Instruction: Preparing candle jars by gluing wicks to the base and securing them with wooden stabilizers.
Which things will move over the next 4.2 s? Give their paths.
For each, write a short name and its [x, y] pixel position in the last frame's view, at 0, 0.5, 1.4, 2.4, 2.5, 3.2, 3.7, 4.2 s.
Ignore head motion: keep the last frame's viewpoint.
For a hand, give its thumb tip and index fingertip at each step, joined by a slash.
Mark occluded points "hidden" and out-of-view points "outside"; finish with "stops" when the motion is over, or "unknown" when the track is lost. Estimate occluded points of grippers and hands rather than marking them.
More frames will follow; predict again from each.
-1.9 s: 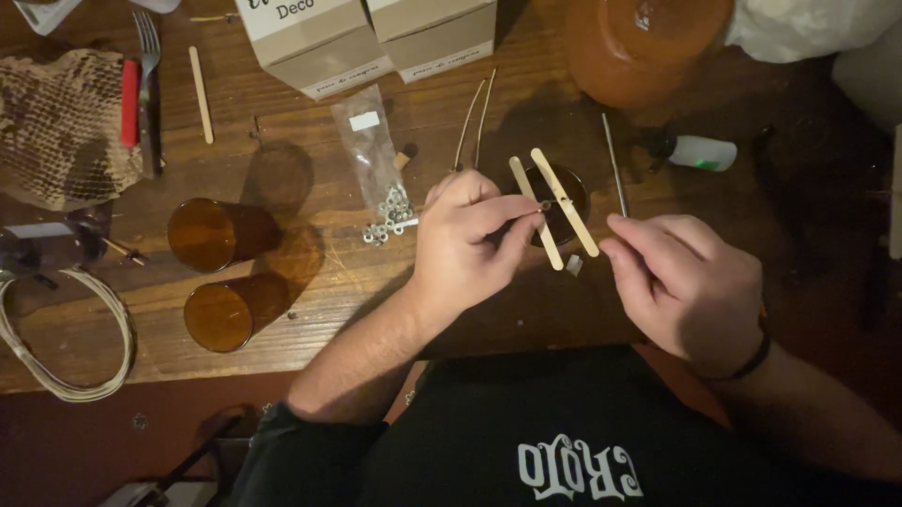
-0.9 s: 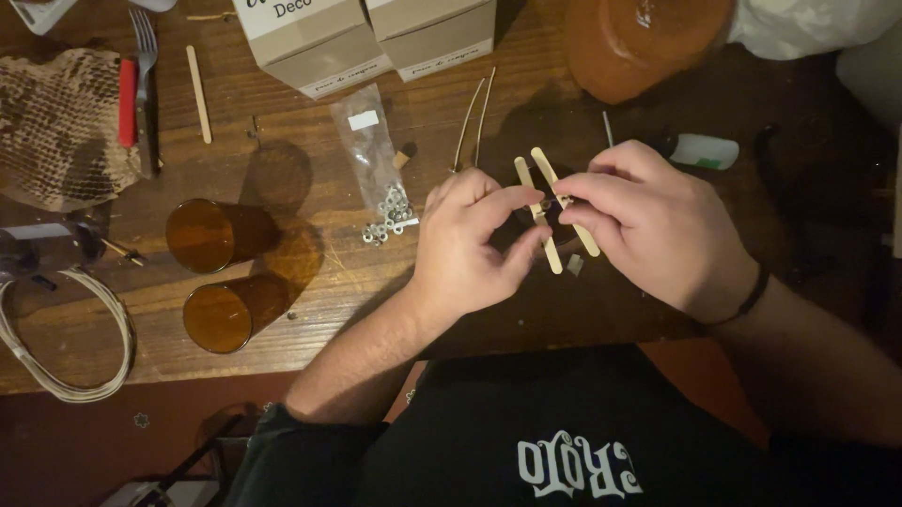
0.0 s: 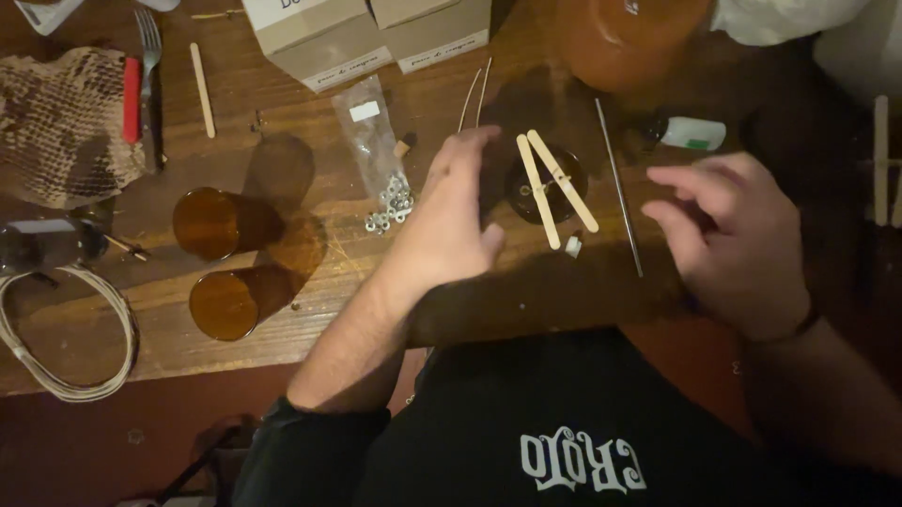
dark glass jar with wicks: [547, 184] [529, 185] [698, 176] [744, 164] [758, 168] stops
wooden wick stabilizer stick: [537, 192] [530, 188] [709, 171] [762, 169] [769, 174] stops
wooden wick stabilizer stick: [562, 180] [554, 182] [744, 160] [792, 158] [804, 162] stops
left hand: [488, 228]/[492, 132] [523, 243]/[504, 146] [704, 227]/[692, 122] [702, 213]/[699, 117] [681, 234]/[682, 159] [570, 394]/[567, 380] [428, 386]/[426, 374] [386, 397]/[386, 383]
right hand: [655, 200]/[654, 172] [598, 330]/[603, 315] [747, 379]/[750, 361] [825, 364]/[822, 342] [821, 359]/[824, 340] [738, 357]/[731, 341] [580, 374]/[572, 356] [547, 383]/[555, 336]

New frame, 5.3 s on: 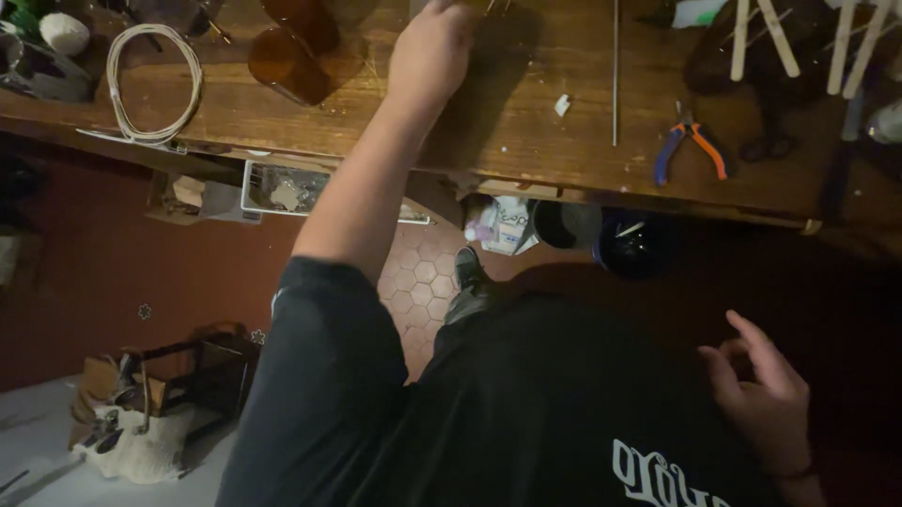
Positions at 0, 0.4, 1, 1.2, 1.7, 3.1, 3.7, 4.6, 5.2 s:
amber glass jar: [289, 65] [289, 65] [289, 65] [289, 65] [289, 65] [475, 53] [373, 17] outside outside
wick with metal tab: hidden hidden [474, 53] [464, 45] [435, 21] stops
wick with metal tab: hidden hidden [511, 47] [515, 52] [525, 62] [525, 62] [520, 78] [604, 80] [549, 126]
left hand: [462, 36]/[463, 33] [489, 27]/[500, 25] [503, 109]/[505, 95] [480, 122]/[487, 92] [288, 66]/[250, 24] [471, 87]/outside [387, 48]/outside [505, 28]/outside [514, 62]/[520, 22]
right hand: [710, 349]/[733, 311] [724, 366]/[750, 329] [692, 346]/[709, 308] [673, 328]/[694, 287] [523, 239]/[538, 200] [531, 176]/[527, 153] [504, 88]/[500, 95] [581, 83]/[577, 83] [546, 100]/[546, 104]

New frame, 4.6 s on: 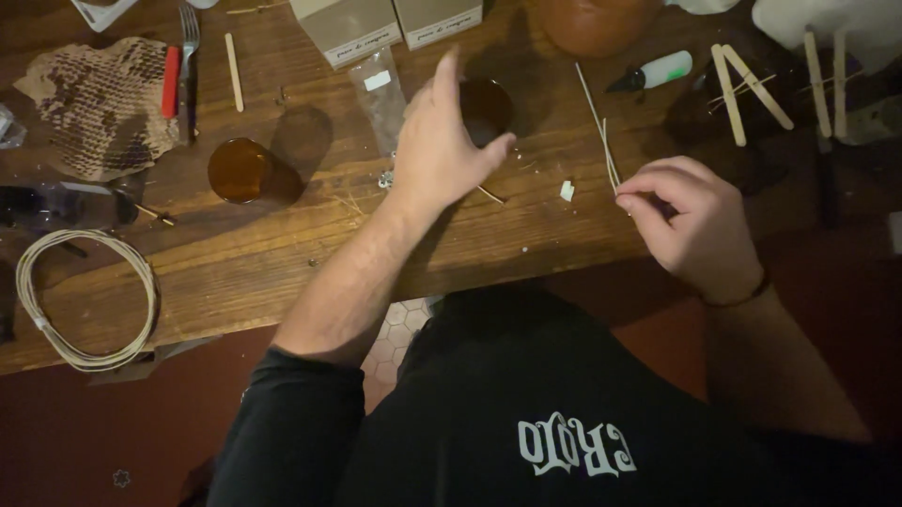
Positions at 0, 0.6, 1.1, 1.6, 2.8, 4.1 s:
amber glass jar: [479, 113] [508, 116] stops
wick with metal tab: [610, 155] [567, 209] [546, 212] [420, 190] [532, 166] [505, 119]
thin metal rod: [592, 110] [592, 110] [592, 110] [596, 131] [605, 207] [567, 179]
left hand: [508, 142]/[451, 51] [563, 201]/[558, 162] [542, 218]/[543, 212] [425, 187]/[421, 186] [522, 154]/[516, 135] [474, 102]/[464, 87]
right hand: [626, 193]/[623, 195] [593, 216]/[591, 217] [558, 208]/[550, 210] [607, 174]/[617, 164] [609, 217]/[613, 214] [580, 215]/[577, 202]

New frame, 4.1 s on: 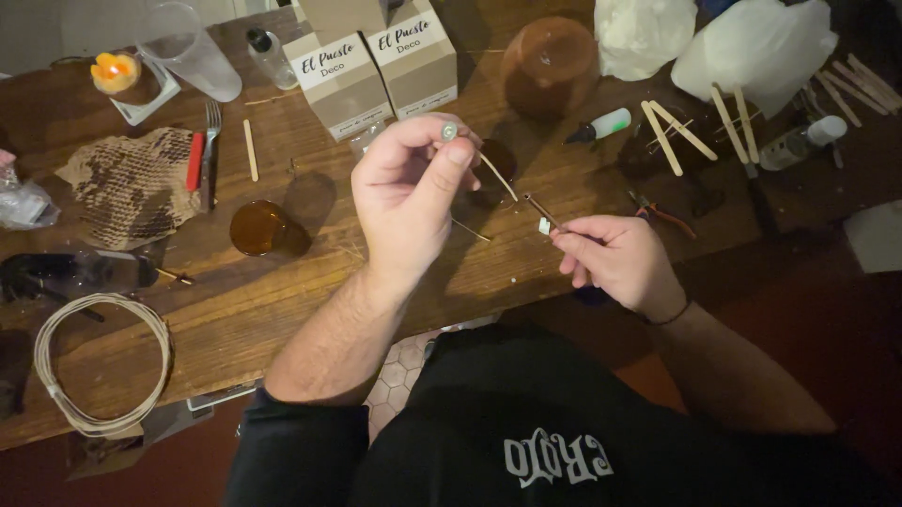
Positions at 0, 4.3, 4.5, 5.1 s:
wick with metal tab: [488, 166] hidden hidden [467, 178]
glue bottle with green label: [605, 125] [657, 116] [665, 69] [495, 66]
left hand: [464, 146]/[456, 136] [463, 213]/[441, 255] [466, 197]/[467, 184] [467, 191]/[465, 172]
right hand: [559, 241]/[556, 232] [611, 129]/[612, 98] [650, 87]/[628, 63] [523, 66]/[499, 45]

